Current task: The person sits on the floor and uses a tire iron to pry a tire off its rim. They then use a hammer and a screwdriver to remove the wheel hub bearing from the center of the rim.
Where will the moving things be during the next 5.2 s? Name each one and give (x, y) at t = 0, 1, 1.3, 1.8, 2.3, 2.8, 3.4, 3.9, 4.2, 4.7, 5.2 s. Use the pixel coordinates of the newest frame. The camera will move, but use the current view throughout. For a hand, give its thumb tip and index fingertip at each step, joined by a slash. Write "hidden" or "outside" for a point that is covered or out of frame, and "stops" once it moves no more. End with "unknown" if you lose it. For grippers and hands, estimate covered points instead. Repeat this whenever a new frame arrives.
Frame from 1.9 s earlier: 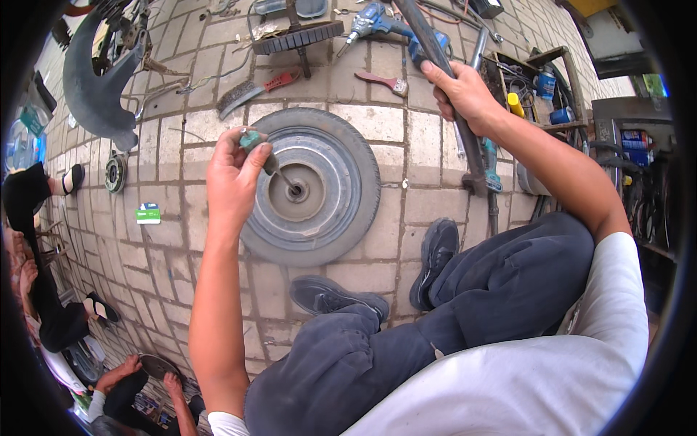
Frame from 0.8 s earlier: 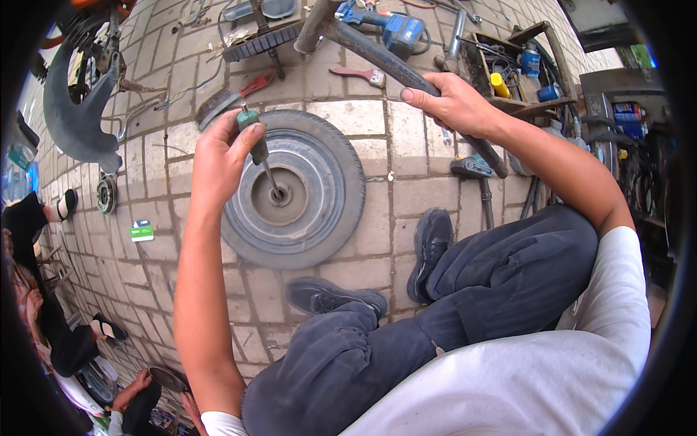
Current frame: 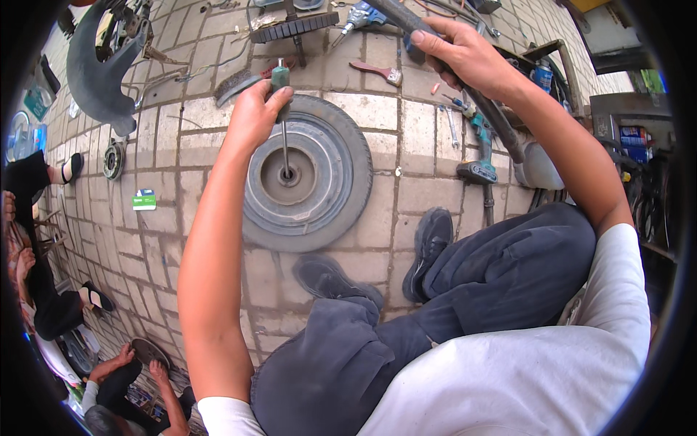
metal-handled hammer: (419, 31) (401, 20) (408, 12) (430, 20) (386, 71) (392, 60) (378, 67) (394, 73) (395, 72) (370, 50) (366, 54)
green-handled screwdriver: (283, 112) (288, 115) (278, 112) (284, 116) (289, 128) (248, 146) (245, 134) (262, 122) (276, 115) (285, 118) (290, 125)
left hand: (290, 90)/(286, 94) (297, 105)/(290, 107) (286, 100)/(282, 102) (292, 105)/(289, 104) (293, 111)/(290, 106) (245, 135)/(241, 126) (241, 126)/(239, 114) (262, 113)/(262, 105) (282, 99)/(282, 97) (294, 106)/(294, 102) (297, 117)/(298, 109)
right hand: (414, 37)/(415, 44) (409, 40)/(404, 29) (398, 22)/(394, 16) (400, 16)/(400, 16) (395, 87)/(398, 80) (408, 81)/(407, 71) (402, 91)/(402, 79) (413, 91)/(413, 82) (415, 89)/(414, 79) (392, 68)/(390, 54) (391, 73)/(388, 56)

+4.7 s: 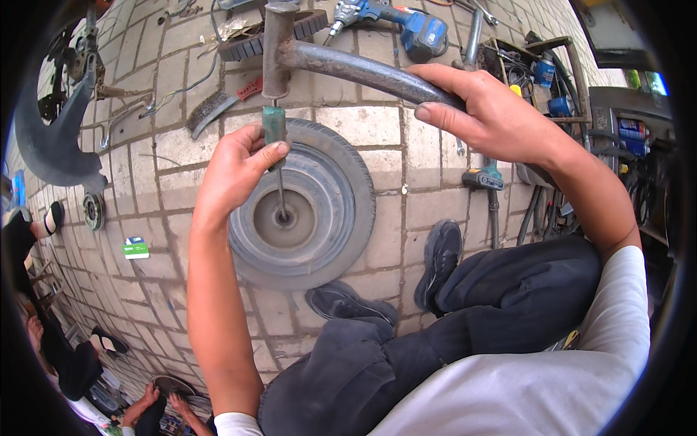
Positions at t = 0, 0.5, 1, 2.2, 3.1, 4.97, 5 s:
metal-handled hammer: (387, 80) (384, 87) (412, 52) (459, 62) (509, 72) (384, 85) (379, 92)
green-handled screwdriver: (278, 160) (284, 168) (278, 176) (281, 160) (282, 166) (264, 168) (266, 171)
left hand: (287, 146)/(284, 135) (293, 160)/(290, 144) (288, 167)/(286, 151) (290, 145)/(284, 140) (292, 148)/(288, 143) (269, 155)/(267, 143) (272, 155)/(270, 143)
right hand: (421, 111)/(410, 81) (421, 121)/(411, 86) (429, 90)/(418, 58) (463, 92)/(445, 71) (489, 8)/(476, 14) (414, 119)/(411, 105) (407, 125)/(403, 104)

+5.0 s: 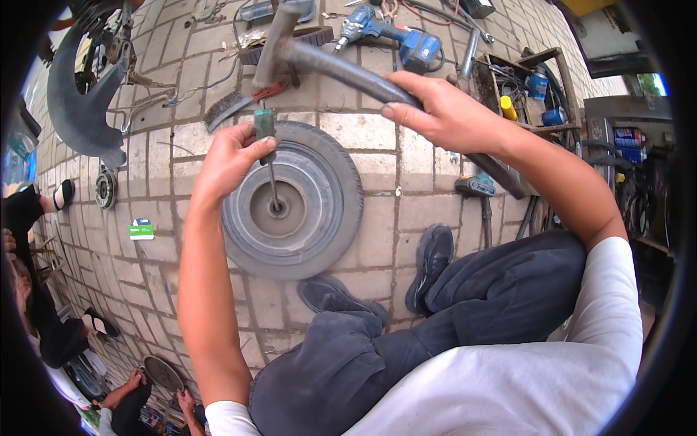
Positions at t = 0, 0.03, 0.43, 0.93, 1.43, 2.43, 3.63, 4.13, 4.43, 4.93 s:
metal-handled hammer: (368, 83) (364, 88) (462, 50) (407, 42) (341, 60) (201, 95) (186, 107) (113, 204) (42, 275) (56, 184)
green-handled screwdriver: (269, 156) (270, 158) (272, 157) (241, 176) (218, 186) (238, 179) (221, 213) (224, 224) (229, 225) (232, 216)
left hand: (274, 143)/(273, 135) (276, 143)/(276, 135) (279, 147)/(281, 137) (240, 163)/(236, 152) (207, 178)/(207, 169) (231, 172)/(230, 166) (209, 210)/(207, 201) (215, 226)/(212, 217) (218, 227)/(216, 218) (220, 216)/(216, 207)
right hand: (391, 109)/(392, 101) (384, 113)/(385, 99) (440, 4)/(434, 27) (414, 70)/(416, 73) (350, 84)/(362, 78) (198, 117)/(212, 84) (195, 127)/(201, 91) (121, 225)/(107, 201) (60, 300)/(48, 284) (68, 215)/(58, 187)

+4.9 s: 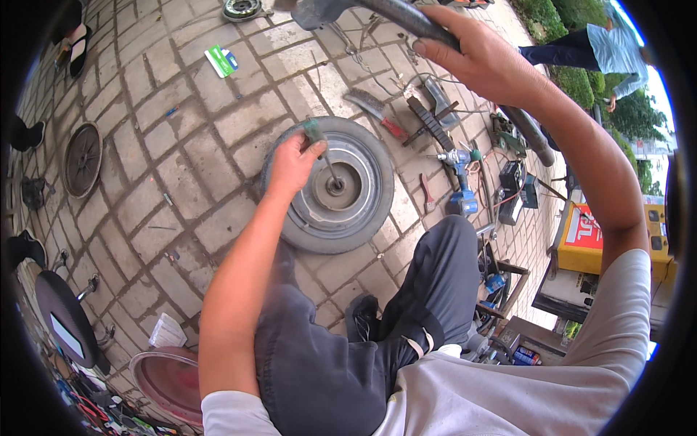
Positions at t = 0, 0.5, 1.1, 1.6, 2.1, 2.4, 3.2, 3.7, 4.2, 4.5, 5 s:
metal-handled hammer: (427, 28) (511, 62) (476, 94) (488, 201) (509, 224) (433, 237) (425, 244) stops
green-handled screwdriver: (322, 153) (327, 151) (342, 154) (386, 173) (389, 175) (370, 195) (394, 225) (387, 249) stops
scooter wheel with tire: (329, 185) (329, 185) (329, 185) (329, 185) (329, 185) (329, 185) (329, 185) (329, 185) (331, 186) (346, 186) (308, 128)
left hand: (323, 144)/(320, 136) (330, 144)/(327, 135) (345, 150)/(342, 139) (394, 177)/(393, 168) (394, 180)/(392, 173) (369, 195)/(375, 188) (392, 207)/(389, 199) (374, 232)/(365, 212) (374, 194)/(370, 183) (391, 206)/(386, 194) (324, 97)/(296, 69)
right hand: (420, 47)/(418, 25) (453, 19)/outside (475, 110)/(477, 100) (480, 214)/(477, 213) (499, 230)/(494, 227) (430, 255)/(431, 244) (414, 255)/(419, 253) (379, 204)/(382, 207) (368, 188)/(366, 199) (389, 197)/(382, 208) (345, 199)/(325, 164)

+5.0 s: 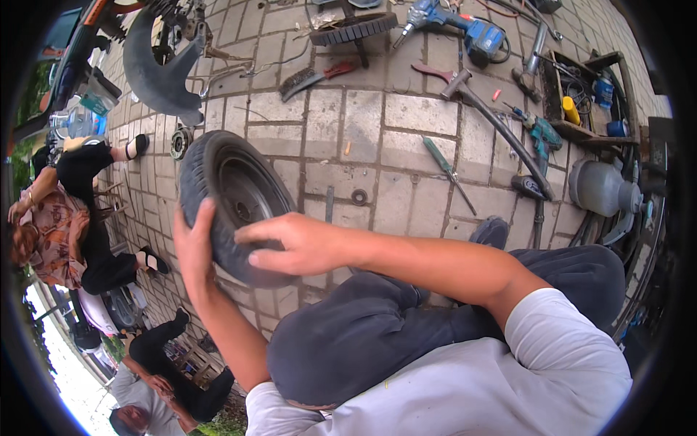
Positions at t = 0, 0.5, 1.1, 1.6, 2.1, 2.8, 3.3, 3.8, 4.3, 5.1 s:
scooter wheel with tire: (240, 207) (225, 223) (220, 215) (220, 215) (220, 214) (234, 250) (257, 258) stops
small round wheel bearing: (359, 196) (359, 196) (359, 198) (339, 179) (331, 181) (325, 205) (325, 205) (327, 206) (295, 312) hidden
left hand: (208, 202)/(197, 192) (160, 233)/(165, 223) (152, 206)/(163, 202) (151, 208)/(164, 203) (154, 213)/(162, 203) (181, 285)/(190, 278) (261, 249)/(247, 242) (335, 214)/(320, 203) (306, 313)/(294, 320) (239, 311)/(247, 306)
right hand: (258, 261)/(244, 239) (359, 192)/(359, 190) (372, 210)/(368, 194) (340, 197)/(347, 172) (329, 188)/(338, 166) (375, 187)/(376, 184) (386, 162)/(396, 162) (467, 168)/(477, 162) (407, 220)/(411, 211) (441, 205)/(448, 195)

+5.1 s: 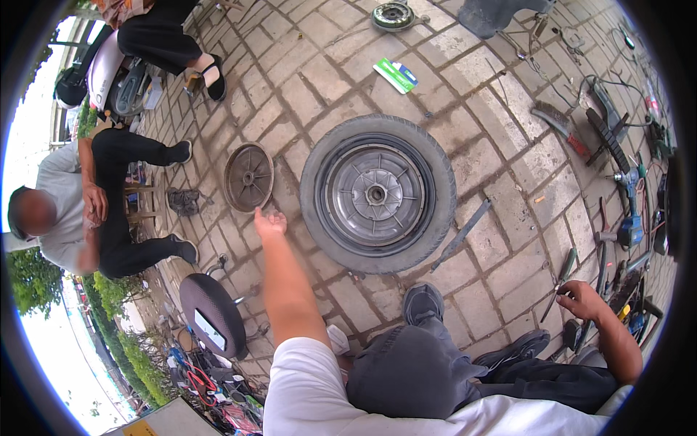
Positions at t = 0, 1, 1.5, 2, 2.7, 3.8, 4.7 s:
metal-handled hammer: (604, 272) (604, 272) (604, 272) (604, 272) (604, 271) (628, 277) (614, 286)
green-handled screwdriver: (560, 283) (560, 283) (557, 280) (578, 261) (530, 211) (533, 232) (533, 231)
round metal hub cover with sprocket: (248, 178) (406, 118) (550, 226) (525, 242) stops
left hand: (255, 207)/(265, 209) (331, 88)/(322, 91) (520, 238)/(531, 228) (505, 281)/(506, 258) (553, 223)/(544, 198) (540, 245)/(544, 237) (540, 242)/(539, 227)
right hand: (559, 302)/(561, 297) (575, 295)/(576, 291) (566, 267)/(571, 262) (584, 249)/(586, 243) (595, 268)/(605, 261) (617, 306)/(621, 302) (599, 310)/(598, 305)

